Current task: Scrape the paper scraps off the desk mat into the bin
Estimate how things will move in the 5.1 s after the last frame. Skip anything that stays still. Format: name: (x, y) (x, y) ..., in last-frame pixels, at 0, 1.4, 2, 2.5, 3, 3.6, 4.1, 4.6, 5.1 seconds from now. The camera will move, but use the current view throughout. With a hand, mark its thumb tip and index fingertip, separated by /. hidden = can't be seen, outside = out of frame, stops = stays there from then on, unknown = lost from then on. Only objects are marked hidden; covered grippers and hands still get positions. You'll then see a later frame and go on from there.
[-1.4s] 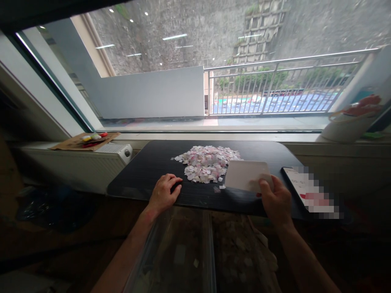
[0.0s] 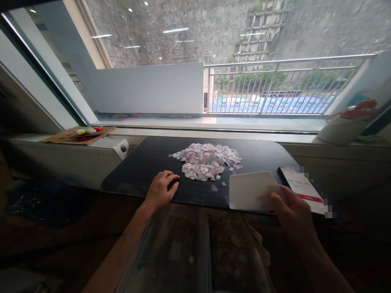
white plastic scraper card: (253, 191) (238, 176) (244, 172) (248, 180) (235, 189) (225, 188) (224, 185) (223, 185) (217, 193)
right hand: (270, 190)/(265, 187) (248, 179)/(246, 178) (255, 176)/(255, 174) (255, 187)/(255, 185) (240, 198)/(244, 194) (231, 198)/(236, 194) (231, 195)/(235, 190) (229, 195)/(234, 190) (224, 204)/(227, 198)

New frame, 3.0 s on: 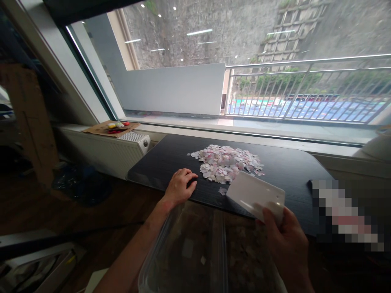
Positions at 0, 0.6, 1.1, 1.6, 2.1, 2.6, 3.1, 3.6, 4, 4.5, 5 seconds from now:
white plastic scraper card: (255, 196) (245, 193) (244, 191) (243, 190) (236, 197) (262, 190) (261, 185) (253, 182) (261, 181) (254, 185) (255, 186)
right hand: (262, 207)/(265, 204) (251, 205)/(255, 202) (251, 202)/(255, 197) (249, 202)/(254, 197) (244, 210)/(246, 204) (272, 198)/(273, 192) (270, 192)/(272, 187) (264, 188)/(263, 184) (271, 189)/(270, 183) (265, 191)/(264, 185) (262, 193)/(264, 190)

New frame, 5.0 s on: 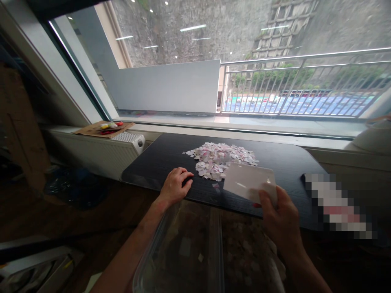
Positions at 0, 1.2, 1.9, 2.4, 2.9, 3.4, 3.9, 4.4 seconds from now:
white plastic scraper card: (249, 182) (243, 179) (253, 180) (269, 179) (271, 187) (249, 198) (250, 203) (247, 206)
right hand: (257, 189)/(258, 185) (253, 185)/(253, 181) (265, 187)/(266, 182) (279, 187)/(280, 182) (279, 194)/(281, 191) (255, 210)/(260, 206) (254, 216)/(260, 212) (252, 220)/(257, 215)

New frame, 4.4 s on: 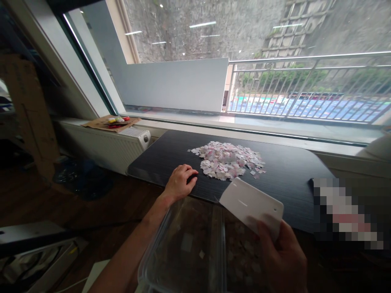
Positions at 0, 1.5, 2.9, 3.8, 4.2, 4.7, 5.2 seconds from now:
white plastic scraper card: (252, 207) (275, 183) (275, 184) (272, 191) (283, 191) (279, 201) (282, 205)
right hand: (256, 221)/(261, 217) (282, 195)/(285, 192) (288, 192)/(287, 186) (287, 198)/(285, 191) (298, 198)/(297, 193) (297, 208)/(294, 202) (300, 212)/(296, 207)

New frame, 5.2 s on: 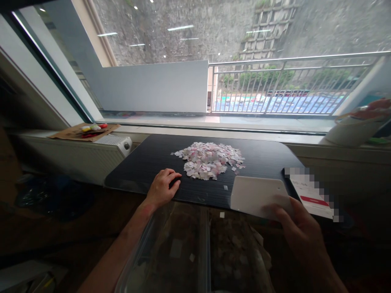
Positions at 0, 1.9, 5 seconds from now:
white plastic scraper card: (259, 197) (299, 218) (240, 175)
clear plastic bin: (172, 248) (180, 239) hidden
left hand: (178, 181)/(181, 177) (215, 274)/(220, 265) unknown
right hand: (273, 201)/(271, 196) (312, 236)/(311, 229) (252, 182)/(251, 181)

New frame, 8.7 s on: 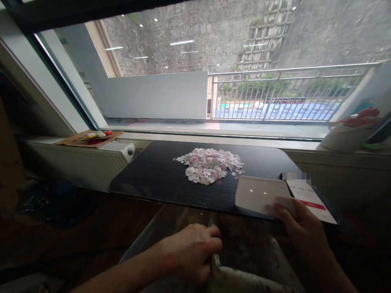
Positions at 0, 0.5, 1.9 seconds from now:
white plastic scraper card: (263, 199) (263, 197) (243, 176)
clear plastic bin: (171, 236) (171, 256) (174, 245)
left hand: (208, 267)/(211, 261) (195, 261)/(206, 263) (215, 278)/(206, 277)
right hand: (276, 202)/(274, 201) (277, 203)/(275, 203) (251, 180)/(251, 179)

